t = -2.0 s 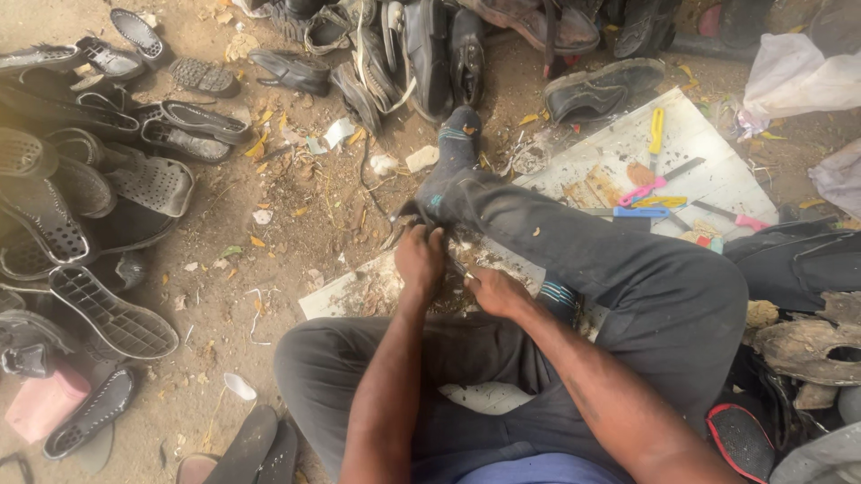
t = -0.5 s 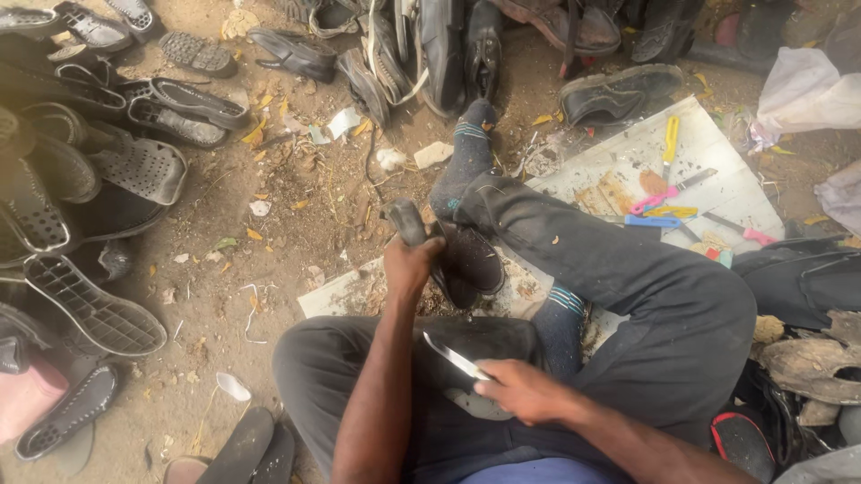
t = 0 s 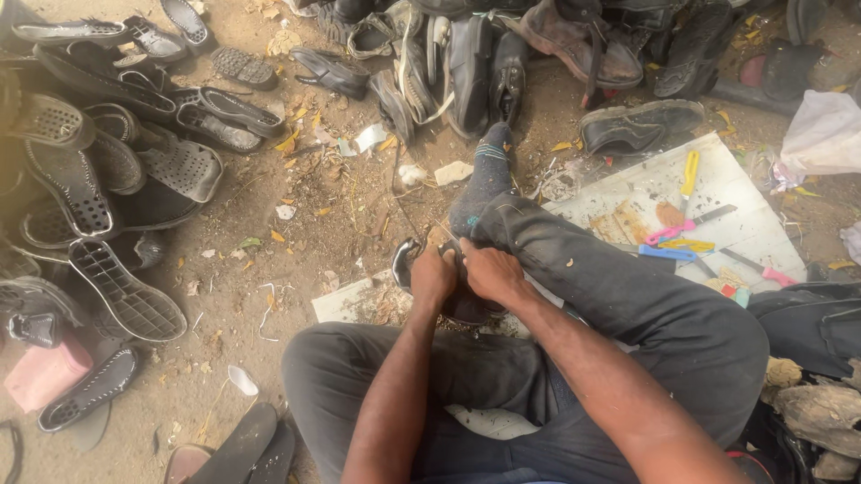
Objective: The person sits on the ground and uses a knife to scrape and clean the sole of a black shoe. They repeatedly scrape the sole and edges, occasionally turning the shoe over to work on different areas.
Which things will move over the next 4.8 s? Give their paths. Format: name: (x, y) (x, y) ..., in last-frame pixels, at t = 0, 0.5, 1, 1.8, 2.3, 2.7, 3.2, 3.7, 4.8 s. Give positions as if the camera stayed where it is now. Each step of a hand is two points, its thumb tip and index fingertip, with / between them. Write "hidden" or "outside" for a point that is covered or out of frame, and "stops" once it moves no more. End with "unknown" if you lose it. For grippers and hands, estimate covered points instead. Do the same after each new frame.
knife with yellow handle: (456, 241) (457, 243) (459, 245) (463, 287) (503, 334) (504, 289) (511, 304) (503, 267) (483, 263)
worn black shoe: (444, 272) (410, 287) (410, 295) (411, 299) (421, 314) (418, 273) (493, 229) hidden hidden
black leather shoe: (470, 74) (470, 74) (470, 74) (470, 74) (470, 74) (470, 74) (470, 74) (470, 74) (469, 27)
left hand: (452, 248)/(441, 252) (450, 247)/(441, 254) (443, 247)/(436, 255) (431, 254)/(426, 263) (387, 281)/(386, 288) (470, 243)/(449, 243) (503, 229)/(487, 225) (471, 257)/(440, 255) (485, 73)/(463, 76)
right hand: (465, 258)/(461, 235) (472, 260)/(463, 239) (474, 272)/(474, 253) (484, 311)/(479, 286) (524, 351)/(512, 329) (513, 305)/(507, 284) (513, 314)/(507, 291) (516, 295)/(512, 272) (498, 282)/(495, 266)

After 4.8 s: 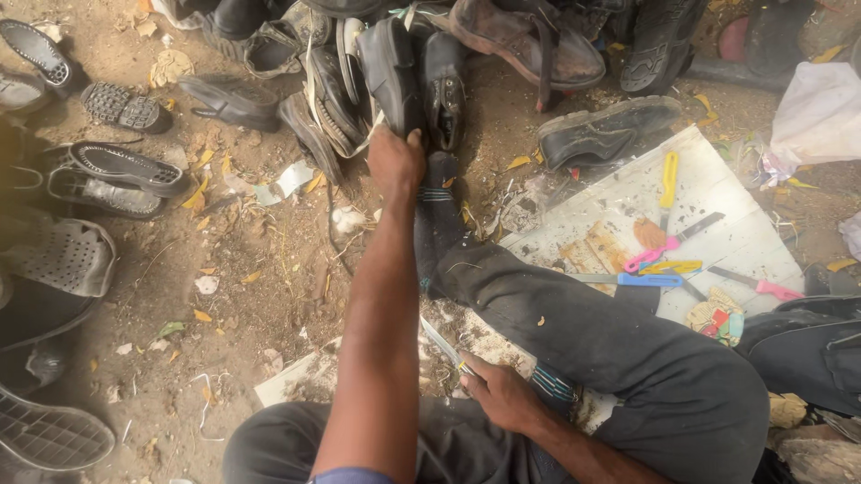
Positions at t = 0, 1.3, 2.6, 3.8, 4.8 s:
knife with yellow handle: (447, 350) (448, 356) (429, 371) (408, 372) (437, 373)
black leather shoe: (390, 78) (386, 322) (407, 326) (407, 325) (419, 321)
left hand: (418, 129)/(394, 134) (388, 341)/(376, 336) (400, 346)/(400, 345) (396, 343)/(394, 336) (410, 348)/(408, 348)
right hand: (464, 375)/(461, 349) (466, 396)/(469, 362) (439, 399)/(442, 369) (409, 379)/(407, 375) (440, 395)/(435, 390)

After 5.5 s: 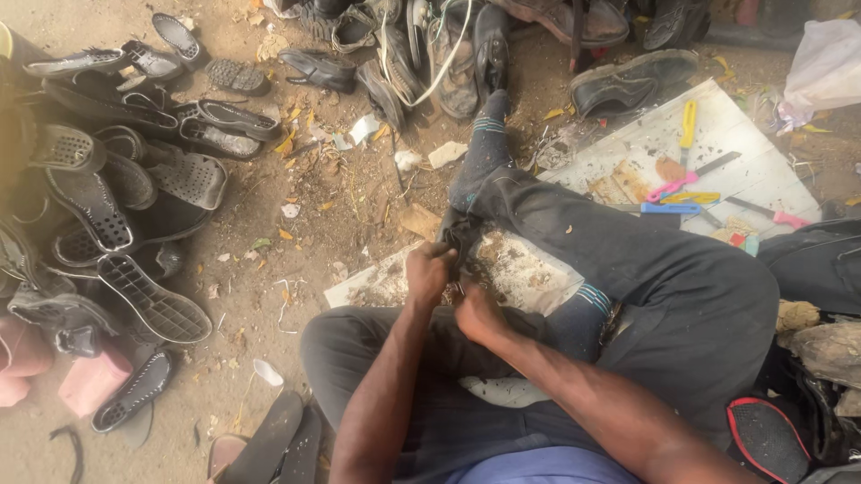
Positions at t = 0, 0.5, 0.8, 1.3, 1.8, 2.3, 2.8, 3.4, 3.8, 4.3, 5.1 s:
knife with yellow handle: (459, 282) (452, 317) (450, 299) (445, 306) (537, 302) (503, 255) (491, 266) (477, 273) (486, 274) (484, 258) (476, 280)
black leather shoe: (459, 239) (462, 254) (457, 251) (452, 251) (492, 249) (450, 210) (449, 212) (448, 214) (454, 222) (451, 251) (449, 248)
left hand: (451, 254)/(450, 249) (450, 255)/(456, 248) (443, 252)/(449, 248) (434, 278)/(445, 265) (505, 294)/(506, 287) (480, 241)/(481, 235) (477, 238)/(475, 230) (472, 227)/(470, 219) (462, 243)/(458, 243) (464, 239)/(468, 238) (457, 236)/(458, 236)
right hand: (454, 289)/(454, 286) (447, 332)/(443, 316) (446, 309)/(443, 315) (448, 324)/(443, 328) (532, 307)/(530, 288) (504, 263)/(505, 248) (495, 281)/(499, 269) (476, 284)/(470, 279) (484, 284)/(486, 272) (484, 268)/(486, 261) (474, 294)/(477, 283)

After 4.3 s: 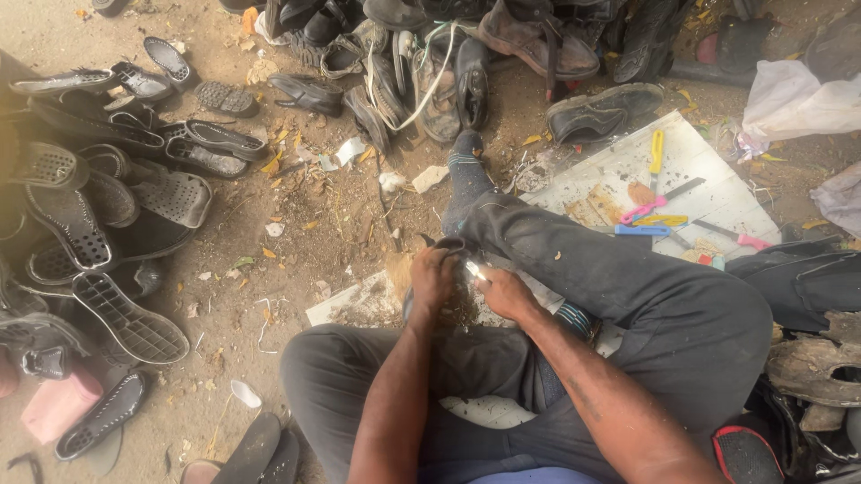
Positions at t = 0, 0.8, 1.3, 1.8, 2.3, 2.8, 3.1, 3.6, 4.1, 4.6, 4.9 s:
knife with yellow handle: (476, 272) (468, 294) (462, 303) (452, 284) (453, 295) (455, 307) (465, 324) (483, 298) (490, 298) (478, 315) (473, 321)
black leather shoe: (444, 265) (442, 262) (442, 257) (438, 255) (438, 256) (431, 261) (437, 264) (447, 248) (441, 242) (443, 249) (441, 250)
left hand: (456, 253)/(460, 252) (450, 250)/(450, 250) (447, 249)/(447, 247) (435, 243)/(439, 243) (433, 242)/(438, 247) (423, 242)/(429, 249) (433, 244)/(430, 238) (469, 266)/(462, 266) (466, 258)/(464, 262) (457, 255)/(461, 258) (444, 254)/(449, 251)
right hand: (476, 282)/(478, 275) (466, 307)/(469, 296) (464, 319)/(469, 310) (451, 293)/(457, 279) (459, 298)/(459, 288) (453, 319)/(458, 319) (467, 337)/(471, 335) (480, 304)/(482, 290) (497, 312)/(497, 298) (480, 335)/(485, 329) (471, 342)/(476, 324)

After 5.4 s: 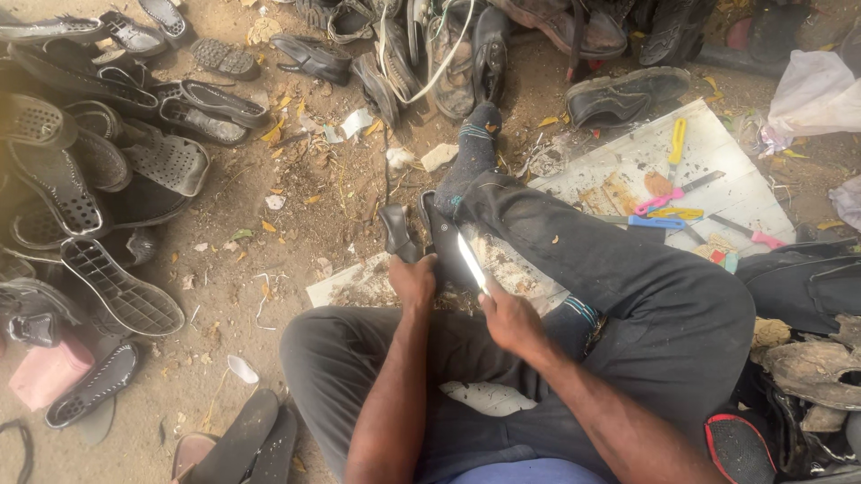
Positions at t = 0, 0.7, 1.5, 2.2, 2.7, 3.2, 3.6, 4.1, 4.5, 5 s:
knife with yellow handle: (474, 266) (445, 269) (473, 259) (462, 269) (472, 265) (475, 273) (478, 279) (484, 260) (460, 265) (461, 254)
black leather shoe: (404, 242) (383, 255) (416, 224) (409, 222) (426, 220) (444, 222) hidden hidden hidden hidden
dusty gray-brown shoe: (377, 90) (377, 90) (377, 90) (377, 90) (377, 90) (377, 90) (377, 90) (377, 90) (377, 90) (369, 119)
black ribbed shoe sole: (448, 242) (435, 238) (463, 255) (457, 240) (466, 250) (466, 250) (466, 250) (426, 245) hidden hidden
left hand: (431, 254)/(413, 255) (424, 261)/(408, 260) (440, 243)/(430, 244) (430, 237)/(420, 249) (446, 246)/(436, 243) (481, 239)/(476, 232) (627, 267)/(611, 245) (405, 240)/(405, 251) (345, 106)/(332, 109) (389, 133)/(385, 135)
right hand: (482, 296)/(487, 269) (463, 284)/(456, 265) (485, 274)/(483, 280) (474, 285)/(473, 276) (481, 272)/(475, 261) (506, 302)/(504, 295) (494, 297)/(493, 291) (494, 280)/(495, 270) (475, 280)/(473, 269) (475, 271)/(474, 259)

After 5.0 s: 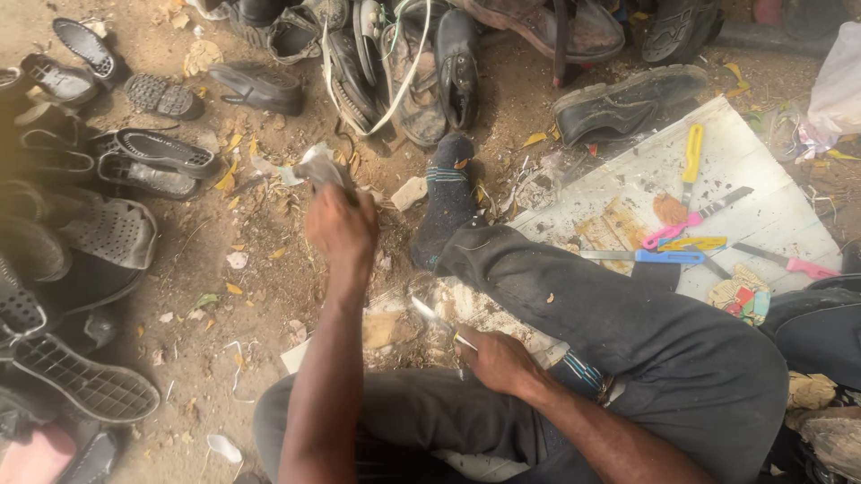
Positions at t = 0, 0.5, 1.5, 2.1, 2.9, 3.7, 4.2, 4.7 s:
knife with yellow handle: (444, 325) (482, 313) (460, 329) (446, 337) (443, 335) (443, 360) stops
dusty gray-brown shoe: (330, 179) (402, 301) (434, 311) (433, 317) (426, 312) (432, 304) stops
left hand: (352, 197)/(346, 201) (410, 312)/(404, 303) (433, 307)/(425, 300) (424, 338)/(425, 336) (423, 322)/(423, 318) (421, 311)/(419, 309) (421, 316)/(423, 315) (419, 319)/(421, 321)
right hand: (460, 347)/(459, 327) (490, 344)/(493, 317) (478, 365)/(482, 335) (456, 358)/(463, 347) (456, 365)/(465, 357) (442, 377)/(444, 377) (448, 388)/(456, 390) (452, 385)/(459, 397)

